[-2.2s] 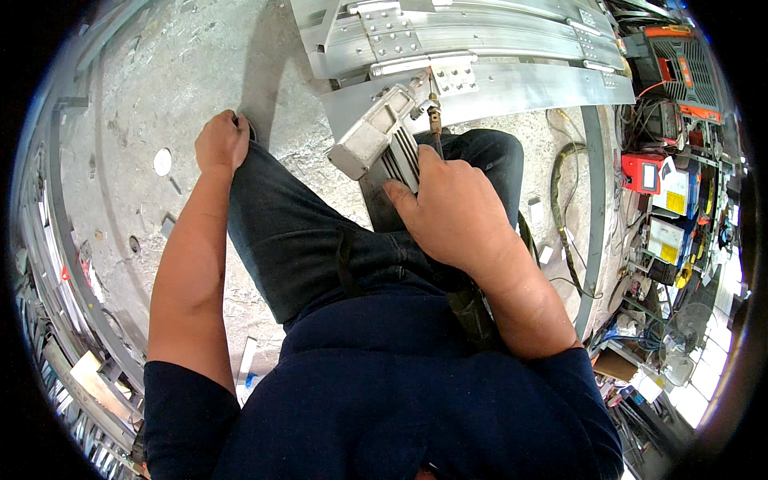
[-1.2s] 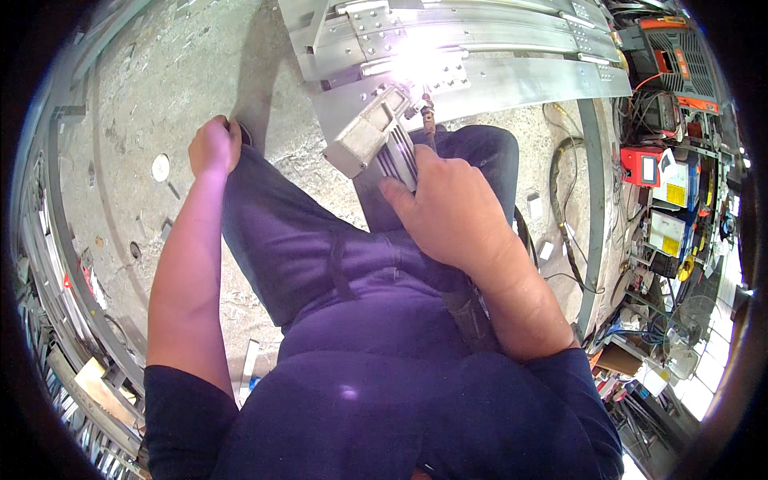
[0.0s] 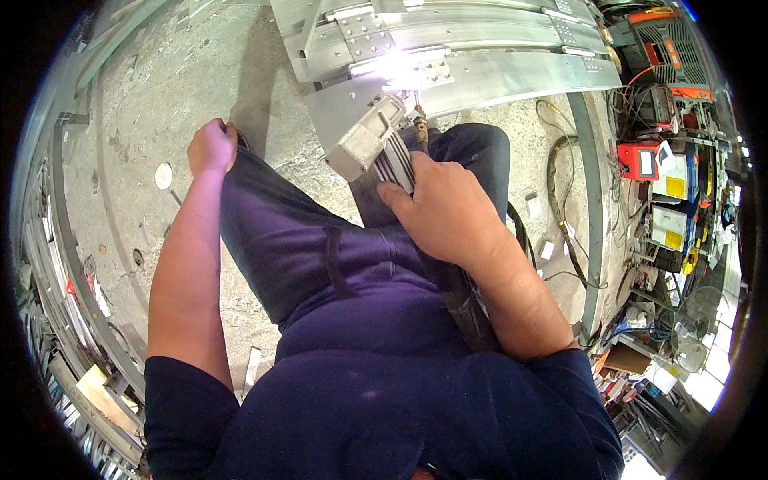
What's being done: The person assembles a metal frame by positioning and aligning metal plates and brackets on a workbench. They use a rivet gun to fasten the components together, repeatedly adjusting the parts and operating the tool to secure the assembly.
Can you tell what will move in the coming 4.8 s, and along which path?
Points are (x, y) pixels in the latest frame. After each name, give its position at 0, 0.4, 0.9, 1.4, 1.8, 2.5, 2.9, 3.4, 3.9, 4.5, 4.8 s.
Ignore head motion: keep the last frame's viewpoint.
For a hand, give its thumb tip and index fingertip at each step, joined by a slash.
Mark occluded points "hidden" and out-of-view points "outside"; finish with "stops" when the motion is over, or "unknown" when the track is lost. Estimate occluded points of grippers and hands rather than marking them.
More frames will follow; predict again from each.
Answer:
handheld laser welding gun: (377, 144) (366, 154) (544, 100) (630, 130) (656, 159) (601, 134) (589, 133) (599, 116) stops
left hand: (231, 124)/(222, 134) (220, 129)/(212, 139) (181, 48)/(155, 35) (316, 68)/(301, 66) (498, 70)/(481, 40) (573, 76)/(569, 53) (582, 99)/(576, 67) (575, 109)/(578, 81) (579, 103)/(577, 69) stops
right hand: (390, 188)/(422, 185) (387, 210)/(417, 195) (543, 147)/(552, 128) (628, 158)/(631, 147) (653, 174)/(650, 179) (598, 150)/(601, 148) (587, 149)/(591, 149) (605, 129)/(602, 129) (591, 78)/(588, 77) (600, 84)/(604, 75) (601, 84)/(612, 82)

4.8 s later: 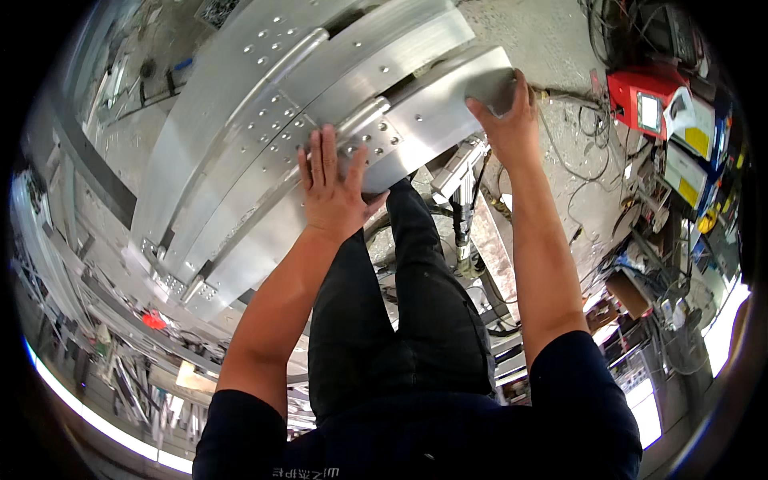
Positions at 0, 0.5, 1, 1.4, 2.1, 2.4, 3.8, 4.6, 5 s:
perforated metal hinge: (367, 128) (367, 128) (367, 128) (367, 128) (363, 130) (362, 131) (342, 122) (351, 123) (354, 123)
long rectangular aluminium tube: (330, 192) (346, 169) (349, 171) (346, 170) (359, 177) (363, 179) (337, 194) stops
left hand: (381, 192)/(370, 144) (385, 185)/(375, 135) (385, 183)/(371, 134) (383, 188)/(373, 135) (370, 161)/(349, 107) (372, 162)/(347, 110) (325, 104)/(314, 109) (340, 110)/(323, 118) (352, 101)/(343, 95)
right hand: (470, 104)/(520, 71) (460, 102)/(507, 68) (499, 75)/(495, 76) (494, 76)/(491, 79) (489, 80)/(492, 82) (490, 80)/(491, 80) (350, 178)/(372, 116) (279, 235)/(282, 239) (292, 306)/(289, 297)

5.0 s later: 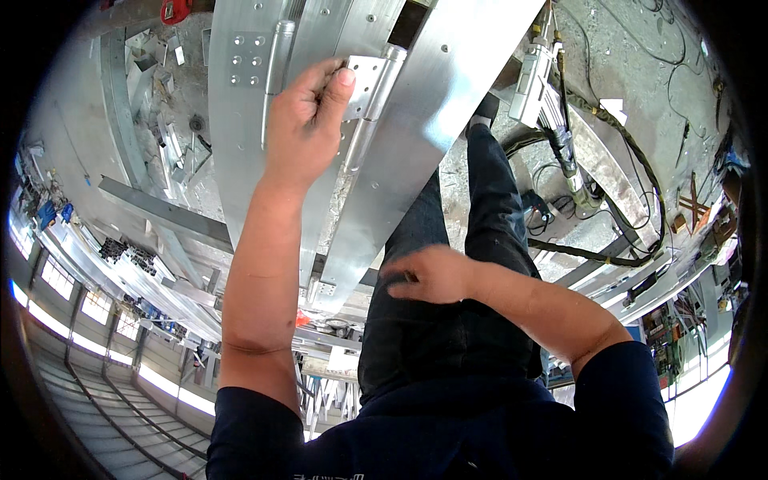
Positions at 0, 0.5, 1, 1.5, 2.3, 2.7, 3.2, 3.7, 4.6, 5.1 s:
perforated metal hinge: (373, 89) (370, 89) (366, 90) (361, 88) (383, 79) (398, 87) (402, 86) (401, 86) (391, 84) (394, 95)
long rectangular aluminium tube: (386, 180) (386, 180) (386, 180) (386, 180) (386, 180) (386, 180) (399, 156) (398, 158) (395, 167) (390, 169)
left hand: (352, 70)/(350, 66) (336, 67)/(340, 87) (331, 69)/(335, 100) (329, 69)/(333, 98) (382, 98)/(367, 96) (435, 107)/(369, 52) (437, 109)/(374, 61) (461, 131)/(372, 77) (465, 137)/(425, 83) (451, 164)/(383, 115)
right hand: (395, 291)/(395, 279) (387, 180)/(415, 96) (355, 231)/(349, 159) (351, 183)/(357, 118) (498, 321)/(504, 305) outside outside outside outside (421, 88)/(397, 37)

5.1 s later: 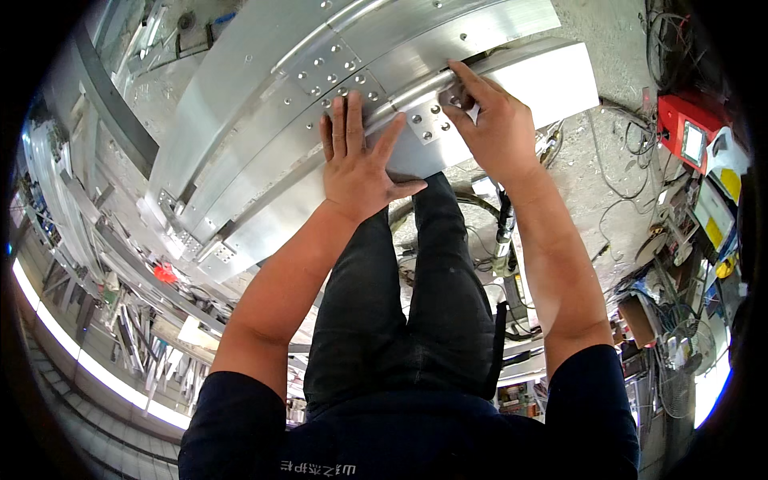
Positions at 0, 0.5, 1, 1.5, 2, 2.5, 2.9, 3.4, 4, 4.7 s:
handheld laser welding gun: (494, 190) (494, 190) (494, 190) (494, 190) (521, 167) (641, 231) (608, 156) (598, 148) (600, 150) (598, 161)
left hand: (422, 187)/(400, 113) (423, 188)/(428, 135) (428, 180)/(437, 124) (437, 170)/(453, 117) (438, 166)/(455, 115) (438, 167)/(455, 117) (434, 167)/(451, 117) (432, 167)/(453, 117) (441, 164)/(444, 109) (433, 164)/(441, 114)
right hand: (447, 112)/(459, 62) (463, 113)/(470, 71) (461, 149)/(468, 70) (529, 142)/(538, 126) (502, 195)/(534, 171) (615, 269)/(621, 238) (584, 191)/(582, 180) (573, 178)/(569, 173) (575, 184)/(569, 161) (575, 199)/(570, 175)

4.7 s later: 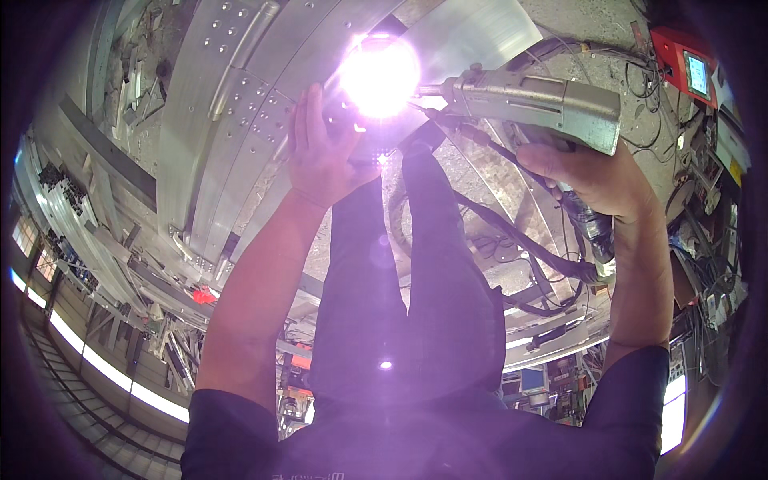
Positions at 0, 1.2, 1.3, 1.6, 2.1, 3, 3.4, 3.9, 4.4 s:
handheld laser welding gun: (536, 106) (348, 261) (332, 260) (312, 243) (322, 235) (331, 243) (339, 245) (347, 249) (486, 221)
left hand: (381, 154)/(367, 104) (325, 204)/(264, 155) (325, 211)/(266, 162) (328, 204)/(276, 162) (324, 204)/(280, 162) (327, 205)/(280, 161) (327, 205)/(280, 160) (327, 205)/(280, 160) (325, 206)/(277, 166)
right hand: (520, 160)/(519, 132) (376, 295)/(391, 255) (361, 289)/(376, 252) (342, 267)/(358, 236) (350, 261)/(368, 232) (359, 267)/(375, 242) (364, 270)/(381, 241) (371, 275)/(388, 248) (486, 242)/(504, 212)

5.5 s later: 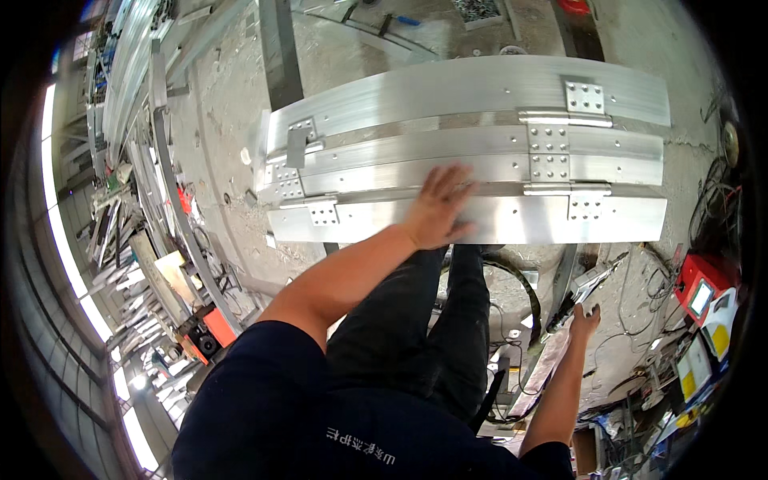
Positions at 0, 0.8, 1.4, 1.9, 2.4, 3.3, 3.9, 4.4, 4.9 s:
short aluminium spacer bar: (296, 148) (388, 98) (696, 174) (676, 182) (671, 184) (685, 179) (665, 142) (662, 139) (657, 142)
left hand: (471, 228)/(471, 180) (373, 112)/(370, 110) (632, 184)/(633, 144) (614, 182)/(623, 146) (613, 179)/(624, 146) (641, 174)/(647, 143) (631, 112)/(637, 62) (619, 115)/(630, 61) (621, 115)/(631, 63)
right hand: (578, 305)/(597, 303) (555, 243)/(565, 225) (675, 204)/(671, 196) (670, 178)/(661, 177) (662, 177)/(653, 180) (668, 196)/(661, 184) (650, 184)/(645, 173) stops

